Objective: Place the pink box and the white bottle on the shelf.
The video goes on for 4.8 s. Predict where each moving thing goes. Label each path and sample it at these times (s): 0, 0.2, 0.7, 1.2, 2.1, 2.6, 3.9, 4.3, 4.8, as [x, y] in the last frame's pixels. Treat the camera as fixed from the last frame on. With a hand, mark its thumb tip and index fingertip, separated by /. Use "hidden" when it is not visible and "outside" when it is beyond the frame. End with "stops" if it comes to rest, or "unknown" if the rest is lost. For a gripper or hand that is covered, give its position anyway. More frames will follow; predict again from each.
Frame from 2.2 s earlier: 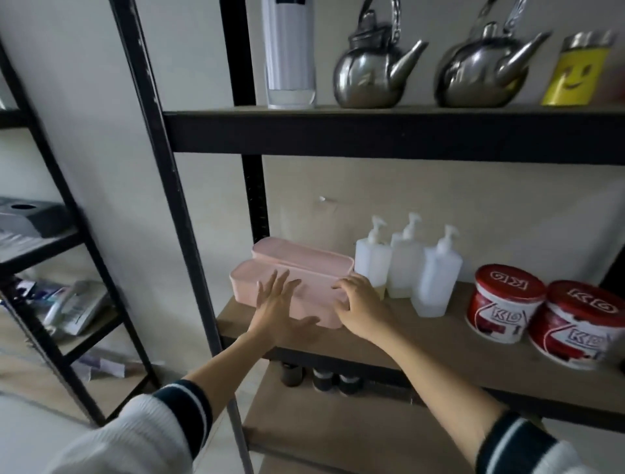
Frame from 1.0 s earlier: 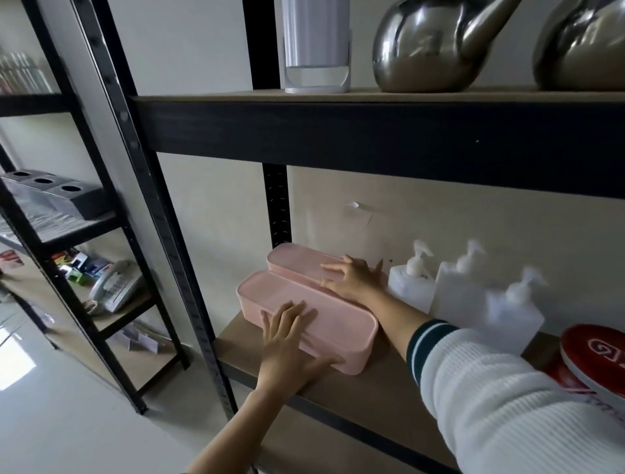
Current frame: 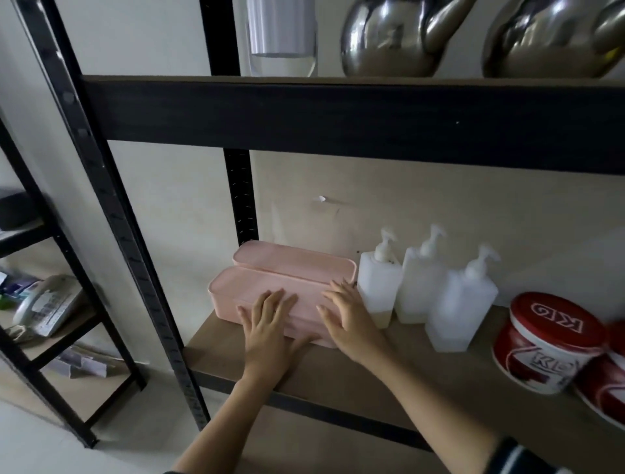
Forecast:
white pump bottle with yellow liquid: [378, 284] [378, 284] [378, 284] [378, 284] [374, 269] [373, 268] [376, 261] [374, 269] [374, 269]
white pump bottle: [421, 281] [421, 281] [421, 281] [421, 281] [421, 281] [418, 283] [405, 272] stops
white pump bottle: [461, 307] [461, 307] [461, 307] [461, 307] [461, 307] [461, 307] [460, 307] [451, 297] [437, 278]
left hand: [316, 326]/[294, 297] [315, 325]/[292, 295] [318, 329]/[296, 295] [394, 286]/[365, 234] [387, 268]/[375, 229] [386, 269]/[379, 230] [427, 302]/[384, 254] [423, 355]/[396, 318] [423, 356]/[396, 319]
right hand: [320, 304]/[322, 287] [322, 307]/[325, 286] [392, 326]/[387, 312] [480, 285]/[510, 259] [432, 251]/[424, 215] [435, 270]/[428, 254] [508, 303]/[479, 269] [450, 298]/[458, 260] [435, 279]/[441, 235]

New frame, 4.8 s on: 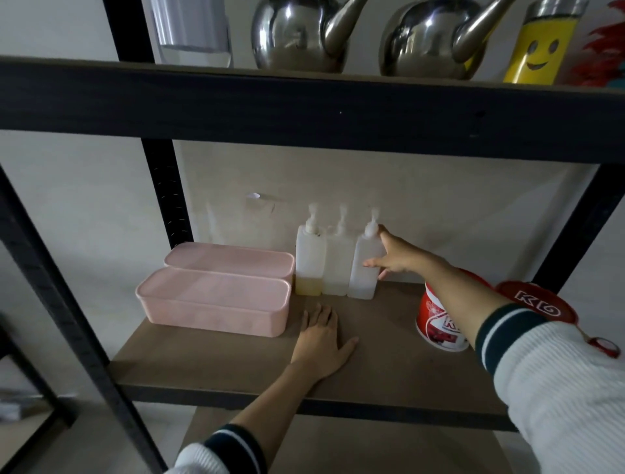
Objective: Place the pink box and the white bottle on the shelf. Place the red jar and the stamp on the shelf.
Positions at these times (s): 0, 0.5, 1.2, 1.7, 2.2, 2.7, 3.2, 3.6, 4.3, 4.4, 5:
red and white KD jar: [444, 318] [444, 318] [444, 318] [444, 318] [467, 310] [445, 305] [431, 292] [421, 282] [418, 282] stops
red and white KD jar: [537, 305] [537, 305] [537, 305] [537, 305] outside outside outside [596, 299] [553, 296] [555, 295] [534, 299]
left hand: [356, 334]/[332, 305] [356, 333]/[333, 305] [356, 332]/[336, 307] [358, 337]/[339, 310] [500, 330]/[480, 272] [472, 326]/[476, 283] [451, 305]/[453, 264] [434, 296]/[435, 258] [427, 286]/[435, 251] [428, 283]/[432, 248] [429, 287]/[428, 252]
right hand: [363, 264]/[367, 223] [363, 265]/[369, 221] [389, 335]/[386, 306] [412, 372]/[411, 346] [526, 326]/[559, 295] [529, 337]/[530, 303] [516, 339]/[519, 300] [496, 322]/[497, 286] [490, 311]/[493, 281] [490, 311]/[498, 281] [475, 328]/[512, 289]

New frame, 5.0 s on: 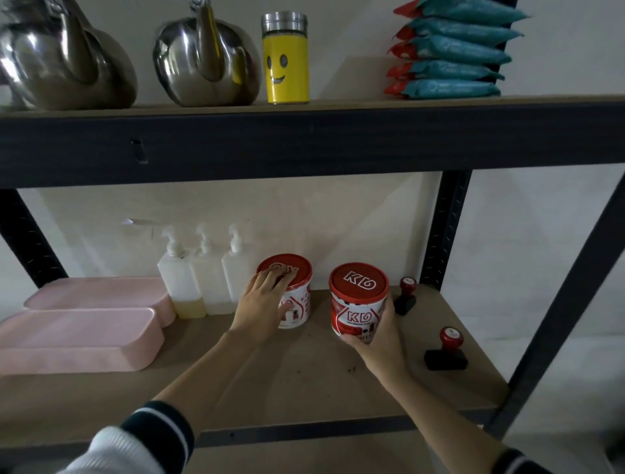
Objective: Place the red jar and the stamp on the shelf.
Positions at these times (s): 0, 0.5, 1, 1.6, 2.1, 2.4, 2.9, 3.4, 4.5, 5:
red and white KD jar: [357, 302] [347, 292] [340, 287] stops
red-handled black stamp: [406, 295] [406, 295] [406, 295] [406, 295] [406, 295] [406, 293] [389, 297] [379, 293] stops
red-handled black stamp: [448, 350] [448, 350] [448, 350] [448, 350] [448, 350] [448, 350] [448, 350] [448, 350] [436, 333] [408, 292]
left hand: [293, 298]/[290, 262] [292, 342]/[249, 305] [294, 305]/[274, 265] [293, 295]/[286, 264] [350, 364]/[336, 327] stops
right hand: [336, 334]/[375, 288] [330, 324]/[366, 280] [316, 319]/[355, 275] [318, 320]/[355, 273] [372, 323]/[378, 296] [398, 307]/[410, 290] [374, 307]/[399, 299] [366, 305]/[387, 293] [426, 351]/[426, 325] [406, 312]/[401, 289]

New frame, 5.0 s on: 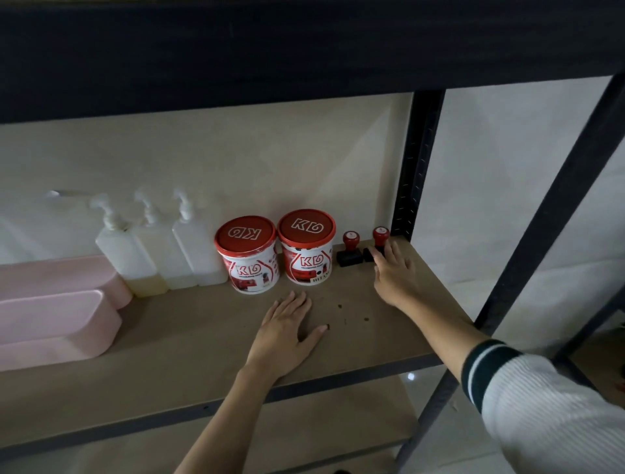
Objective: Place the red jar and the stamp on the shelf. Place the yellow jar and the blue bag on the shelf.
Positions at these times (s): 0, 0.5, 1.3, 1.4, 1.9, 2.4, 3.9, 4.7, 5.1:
left hand: [326, 323]/[310, 288] [325, 322]/[310, 288] [325, 325]/[307, 299] [325, 324]/[305, 301] [340, 318]/[331, 275] outside outside/[218, 22] outside/[201, 2] outside
right hand: [377, 265]/[372, 243] [377, 262]/[371, 242] [379, 312]/[383, 286] [377, 320]/[382, 293] [383, 302]/[384, 265] outside outside outside outside

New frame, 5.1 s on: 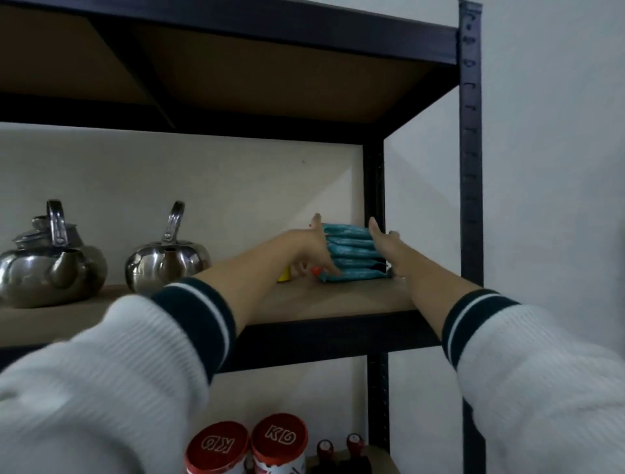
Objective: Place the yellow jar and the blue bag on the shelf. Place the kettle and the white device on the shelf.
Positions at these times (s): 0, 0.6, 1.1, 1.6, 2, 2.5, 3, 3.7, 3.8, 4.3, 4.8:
left hand: [340, 271]/[314, 215] [326, 280]/[313, 229] [340, 257]/[310, 219] [344, 244]/[323, 227] [344, 265]/[324, 227] [342, 262]/[325, 230] [338, 255]/[322, 238] [115, 302]/[114, 324] [102, 304]/[103, 328] [89, 310]/[104, 318] [6, 340]/[101, 318]
right hand: [369, 219]/[393, 231] [367, 226]/[376, 242] [361, 219]/[367, 241] [365, 220]/[370, 244] [363, 219]/[365, 243] [365, 222]/[371, 243] [355, 206]/[364, 208] [172, 296]/[196, 251] [153, 296]/[185, 241] [116, 287]/[167, 209] [136, 284]/[158, 200]

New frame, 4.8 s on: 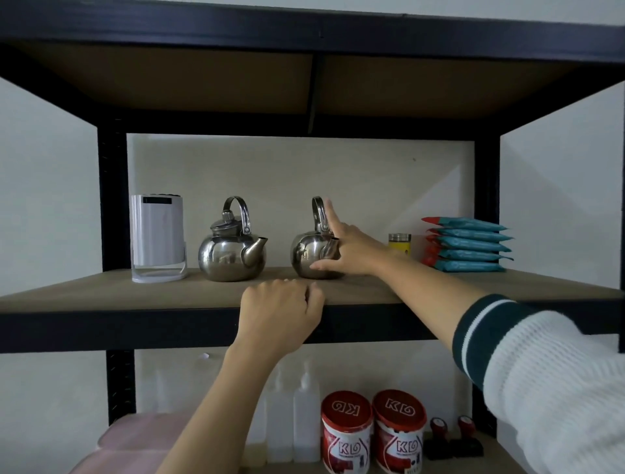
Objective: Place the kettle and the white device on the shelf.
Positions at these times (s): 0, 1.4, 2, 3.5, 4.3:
steel kettle: [319, 255] [340, 250] stops
steel kettle with raised lid: [232, 257] [232, 257] [232, 257] [243, 253] [275, 250]
left hand: [299, 299]/[306, 291] [315, 284]/[301, 302] [298, 281]/[282, 240] [261, 273]/[248, 235] [293, 268]/[284, 231]
right hand: [311, 266]/[325, 197] [336, 270]/[332, 212] [333, 282]/[354, 254] [330, 281]/[337, 276] [330, 281]/[336, 282]

